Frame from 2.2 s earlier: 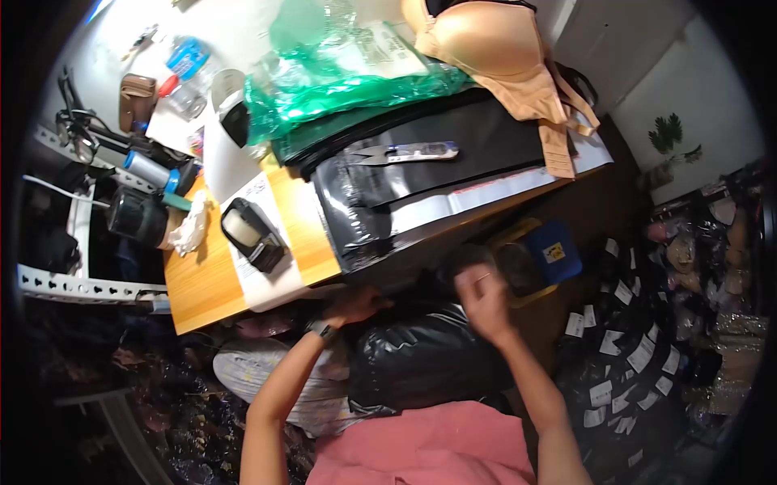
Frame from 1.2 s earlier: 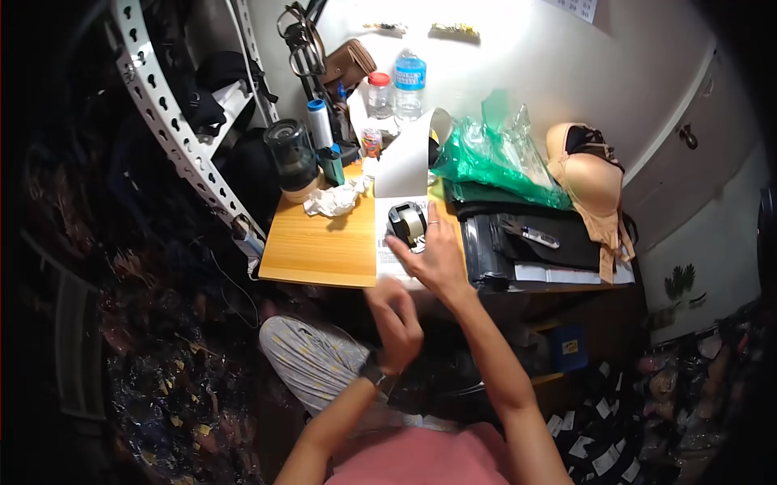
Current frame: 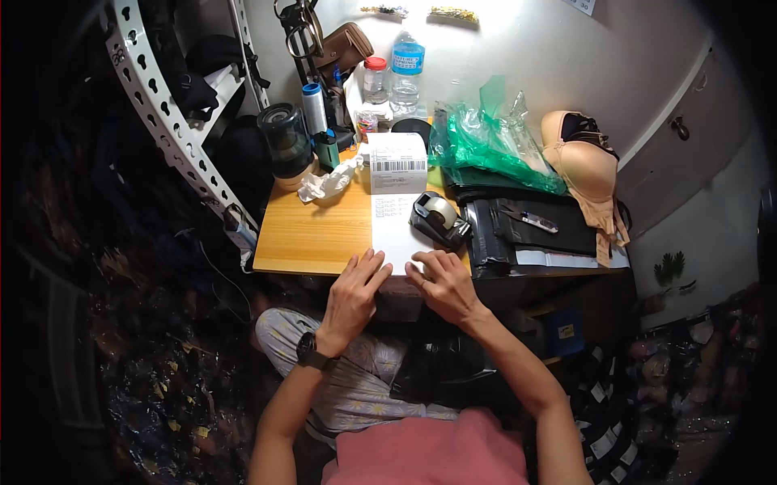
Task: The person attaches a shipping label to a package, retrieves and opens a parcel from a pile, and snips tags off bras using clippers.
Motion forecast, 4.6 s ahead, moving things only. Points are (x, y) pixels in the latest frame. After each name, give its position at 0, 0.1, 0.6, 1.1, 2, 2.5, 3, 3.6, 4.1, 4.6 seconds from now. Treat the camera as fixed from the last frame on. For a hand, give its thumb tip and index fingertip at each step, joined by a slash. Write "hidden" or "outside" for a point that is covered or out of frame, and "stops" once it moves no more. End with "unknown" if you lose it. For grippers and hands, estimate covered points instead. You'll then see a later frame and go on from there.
small black mailer package: (452, 366) (452, 366) (452, 366) (452, 366) (476, 361) (481, 365) hidden hidden hidden hidden
white shipping label: (398, 298) (396, 301) (390, 439) (458, 360) (462, 364) (465, 363) hidden hidden hidden hidden
black tape dispenser: (439, 221) (439, 221) (439, 221) (439, 221) (439, 221) (439, 221) (439, 221) (434, 198) (421, 207) (421, 207)
strip of printed labels: (397, 224) (396, 226) (399, 247) (399, 244) (399, 244) (399, 244) (399, 244) (412, 241) stops
beige bra: (588, 173) (588, 173) (588, 173) (588, 173) (588, 173) (588, 173) (588, 173) (588, 173) (593, 173) (583, 150)
left hand: (370, 285)/(390, 267) (369, 287)/(385, 270) (388, 298)/(387, 264) (440, 377)/(442, 386) (459, 385)/(464, 336) (426, 381)/(402, 329) (391, 282)/(393, 272) (399, 257)/(404, 229) (392, 280)/(396, 251) (392, 279)/(396, 250)
right hand: (417, 280)/(412, 266) (409, 285)/(402, 277) (419, 456)/(413, 450) (463, 333)/(469, 334) (460, 393)/(488, 339) (537, 374)/(538, 374) (653, 381)/(665, 373) (435, 221)/(450, 170) (543, 151)/(560, 128) (595, 132)/(602, 136)

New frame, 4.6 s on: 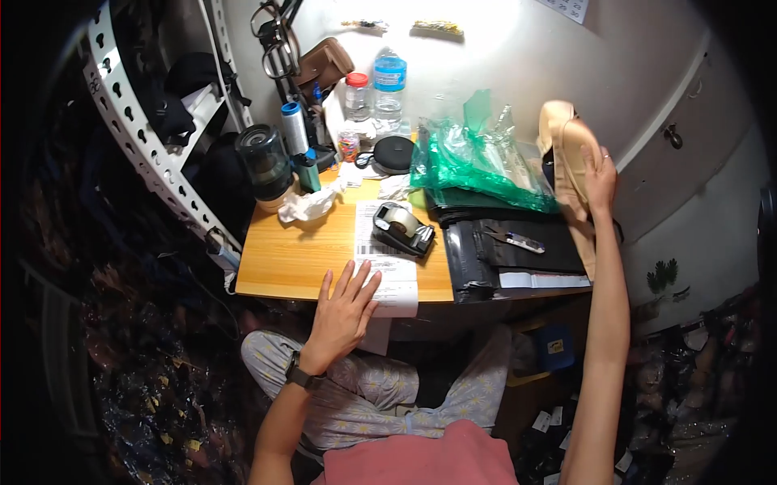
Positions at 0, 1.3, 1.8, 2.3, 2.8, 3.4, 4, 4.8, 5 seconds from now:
beige bra: (573, 164) (645, 222) (635, 244) (635, 252) (629, 255) (627, 255) (622, 254) stops
left hand: (374, 304)/(378, 274) (356, 289)/(346, 252) stops
right hand: (584, 147)/(592, 151) (688, 222)/(688, 214) (684, 248)/(688, 237) (683, 257)/(688, 244) (681, 262)/(683, 250) (673, 259)/(677, 248) (666, 258)/(669, 247) (657, 261)/(661, 250) (656, 261)/(660, 250)

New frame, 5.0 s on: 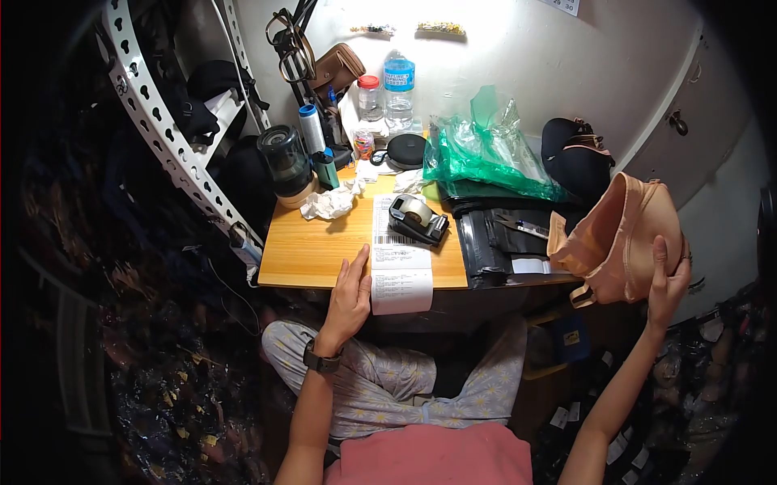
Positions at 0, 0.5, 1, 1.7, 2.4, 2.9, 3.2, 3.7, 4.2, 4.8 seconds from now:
beige bra: (629, 240) (622, 240) (628, 269) (625, 367) (622, 360) (622, 359) (617, 356) (608, 350) (539, 397) (575, 371)
left hand: (369, 276)/(368, 248) (380, 311)/(376, 300) (393, 350)/(387, 355) (392, 346)/(382, 356) (391, 346)/(380, 356) (390, 346)/(379, 356) (388, 346)/(378, 356) (380, 345)/(372, 323) (514, 385)/(526, 370) (574, 372)/(569, 366)
right hand: (662, 238)/(666, 229) (657, 236)/(660, 227) (658, 281)/(667, 271) (668, 385)/(671, 383) (664, 378)/(668, 373) (662, 375)/(667, 373) unknown

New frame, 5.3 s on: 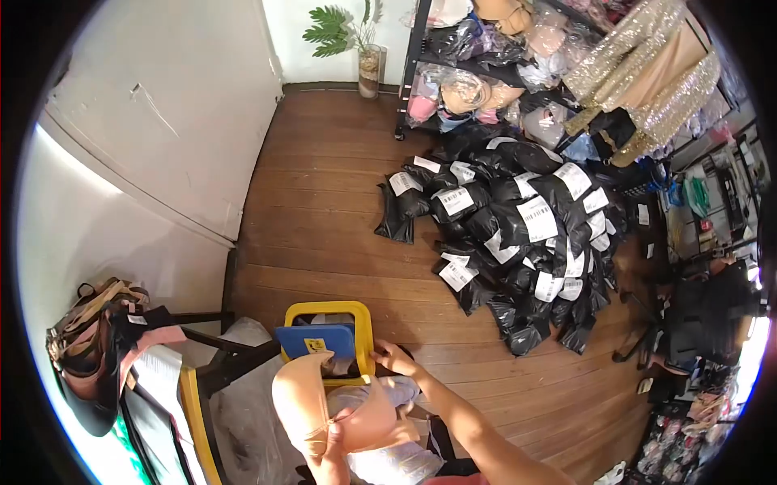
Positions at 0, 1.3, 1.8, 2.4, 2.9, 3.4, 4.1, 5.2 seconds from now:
beige bra: (330, 410) (501, 234) (482, 252) (473, 259) (473, 274) (472, 279) (471, 284) hidden
large black labeled parcel: hidden hidden hidden (534, 106) (536, 94) (541, 97) (553, 108) (534, 121)
left hand: (335, 427)/(336, 424) (501, 229)/(486, 224) (460, 240)/(448, 236) (472, 256)/(458, 247) (486, 277)/(475, 264) (504, 285)/(494, 269) (473, 289)/(465, 291) (551, 131)/(519, 122)
right hand: (368, 354)/(370, 339) (540, 164)/(534, 179) (483, 106)/(474, 122) (555, 92)/(555, 90) (547, 80)/(541, 79) (555, 79)/(546, 80) (562, 94)/(553, 93) (582, 147)/(566, 152)

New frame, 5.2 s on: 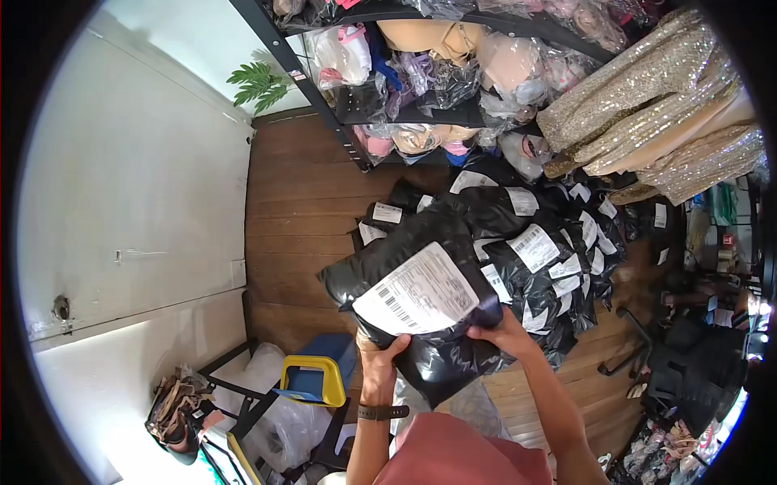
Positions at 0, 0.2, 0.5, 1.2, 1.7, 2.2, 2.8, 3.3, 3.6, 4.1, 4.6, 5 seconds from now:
large black labeled parcel: (415, 297) (406, 302) (420, 324) outside outside hidden outside outside outside outside outside outside
left hand: (411, 338)/(389, 312) (399, 338)/(378, 321) (322, 380)/(355, 341) outside outside unknown
right hand: (465, 334)/(467, 308) (492, 314)/(474, 305) (501, 343)/(495, 316) outside unknown

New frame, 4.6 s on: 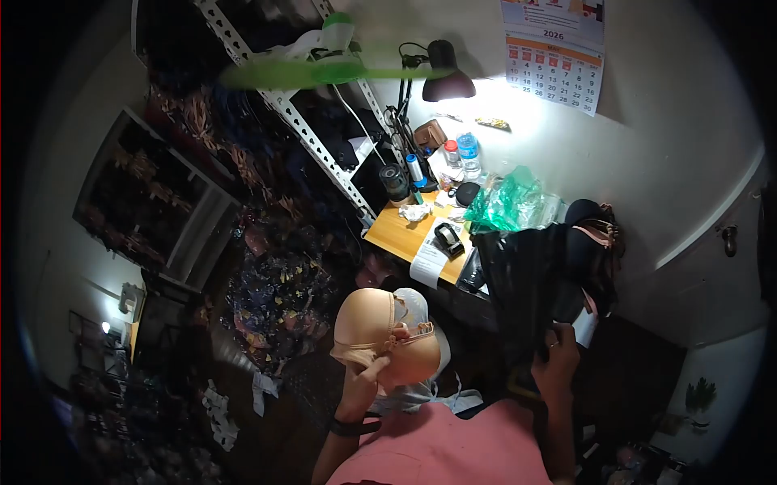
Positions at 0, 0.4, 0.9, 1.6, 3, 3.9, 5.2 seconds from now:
beige bra: (384, 337) hidden hidden hidden (304, 264) (377, 289) (380, 279)
large black labeled parcel: (524, 297) (398, 301) (400, 291) (392, 281) (348, 275) (433, 290) (375, 303)
left hand: (387, 359)/(391, 333) (360, 320)/(369, 313) (376, 315)/(381, 310) (371, 301)/(378, 304) (298, 280)/(308, 271) (358, 291)/(366, 295) (386, 319)/(383, 312)
right hand: (535, 353)/(541, 331) (405, 361)/(402, 344) (437, 288)/(435, 273) (420, 279)/(420, 266) (364, 293)/(373, 270) (440, 330)/(457, 316) (389, 314)/(389, 313)

